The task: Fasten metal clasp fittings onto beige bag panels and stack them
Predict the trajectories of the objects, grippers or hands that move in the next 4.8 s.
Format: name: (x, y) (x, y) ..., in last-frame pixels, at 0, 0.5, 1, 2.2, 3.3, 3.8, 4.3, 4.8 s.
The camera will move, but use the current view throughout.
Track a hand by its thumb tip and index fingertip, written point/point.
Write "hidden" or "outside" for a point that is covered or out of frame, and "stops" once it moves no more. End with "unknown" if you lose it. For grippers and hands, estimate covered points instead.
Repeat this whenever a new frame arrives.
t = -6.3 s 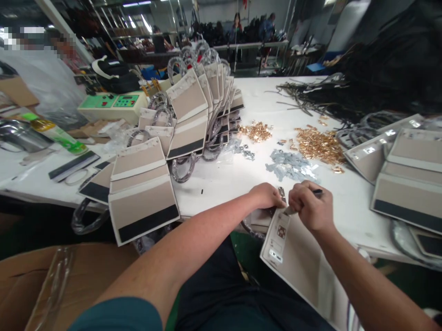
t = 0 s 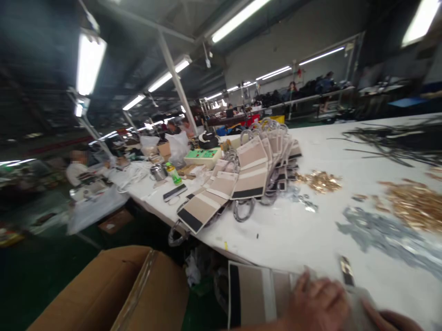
beige bag panel with handles: (283, 299) (292, 319) (289, 320) (294, 326) (295, 330) (289, 306) (293, 311) (294, 307)
dark-handled metal hand tool: hidden hidden outside (375, 299) (380, 261) (328, 208) (332, 200) (390, 321)
left hand: outside/(352, 302) outside/(353, 296) outside/(347, 290) (355, 329)/(349, 291) (351, 305)/(353, 305) (345, 297)/(347, 298) (349, 288)/(353, 289) (352, 289)/(355, 289)

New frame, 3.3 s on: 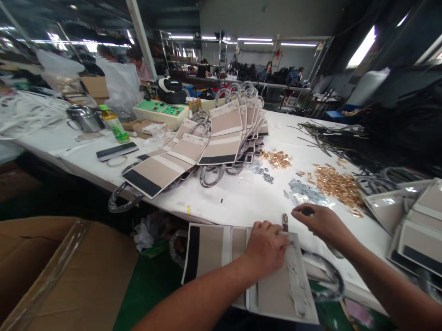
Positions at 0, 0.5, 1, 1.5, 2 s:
beige bag panel with handles: (245, 270) (242, 255) (245, 257) stops
dark-handled metal hand tool: (311, 215) (280, 181) (285, 175) (310, 251) (310, 252)
left hand: (287, 246)/(287, 245) (283, 242)/(284, 242) (286, 235)/(288, 235) stops
right hand: (292, 213)/(293, 215) (271, 180)/(273, 177) (276, 177)/(276, 176) (296, 254)/(296, 259) (295, 256)/(294, 260)

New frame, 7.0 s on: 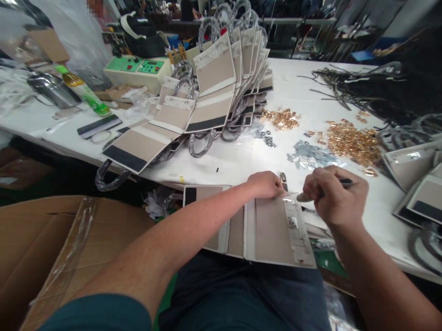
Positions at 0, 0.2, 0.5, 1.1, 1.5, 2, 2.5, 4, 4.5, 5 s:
dark-handled metal hand tool: hidden (311, 191) (301, 190) (298, 194) (306, 197) (309, 197) (309, 197) (312, 223) (295, 217) (312, 223)
left hand: (285, 197)/(279, 197) (285, 197)/(279, 197) (284, 197)/(279, 198) (284, 198)/(279, 198) (283, 196)/(280, 192) (284, 272)/(295, 234) (282, 267)/(295, 234) stops

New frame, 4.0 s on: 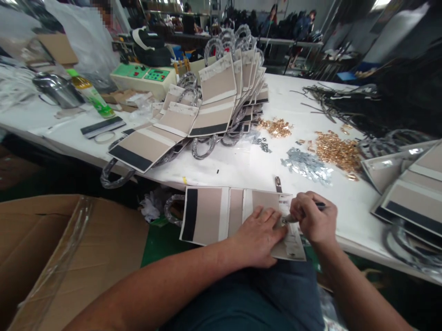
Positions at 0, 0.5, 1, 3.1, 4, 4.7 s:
beige bag panel with handles: (240, 221) (241, 220) (239, 222) (350, 292) (317, 236) (317, 230)
dark-handled metal hand tool: (304, 212) (289, 208) (304, 211) (301, 206) hidden (298, 204)
left hand: (277, 256)/(288, 226) (276, 257)/(287, 226) (277, 256)/(287, 226) (288, 245)/(277, 249) (275, 213)/(275, 218) (275, 211)/(275, 218)
right hand: (297, 192)/(306, 211) (275, 198)/(285, 214) (301, 193)/(311, 212) (307, 204)/(305, 204) unknown

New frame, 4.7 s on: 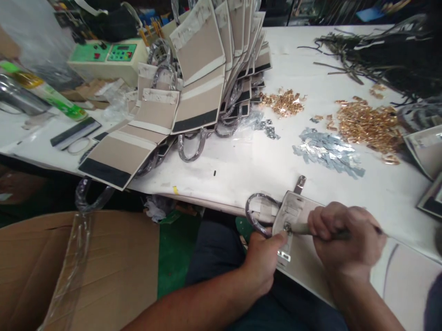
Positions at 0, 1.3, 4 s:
beige bag panel with handles: (359, 262) (376, 284) (139, 150)
dark-handled metal hand tool: (331, 231) (337, 256) hidden
left hand: (293, 232)/(292, 235) (291, 240)/(291, 230) (126, 101)/(123, 105)
right hand: (338, 214)/(339, 235) (350, 245)/(346, 264) unknown

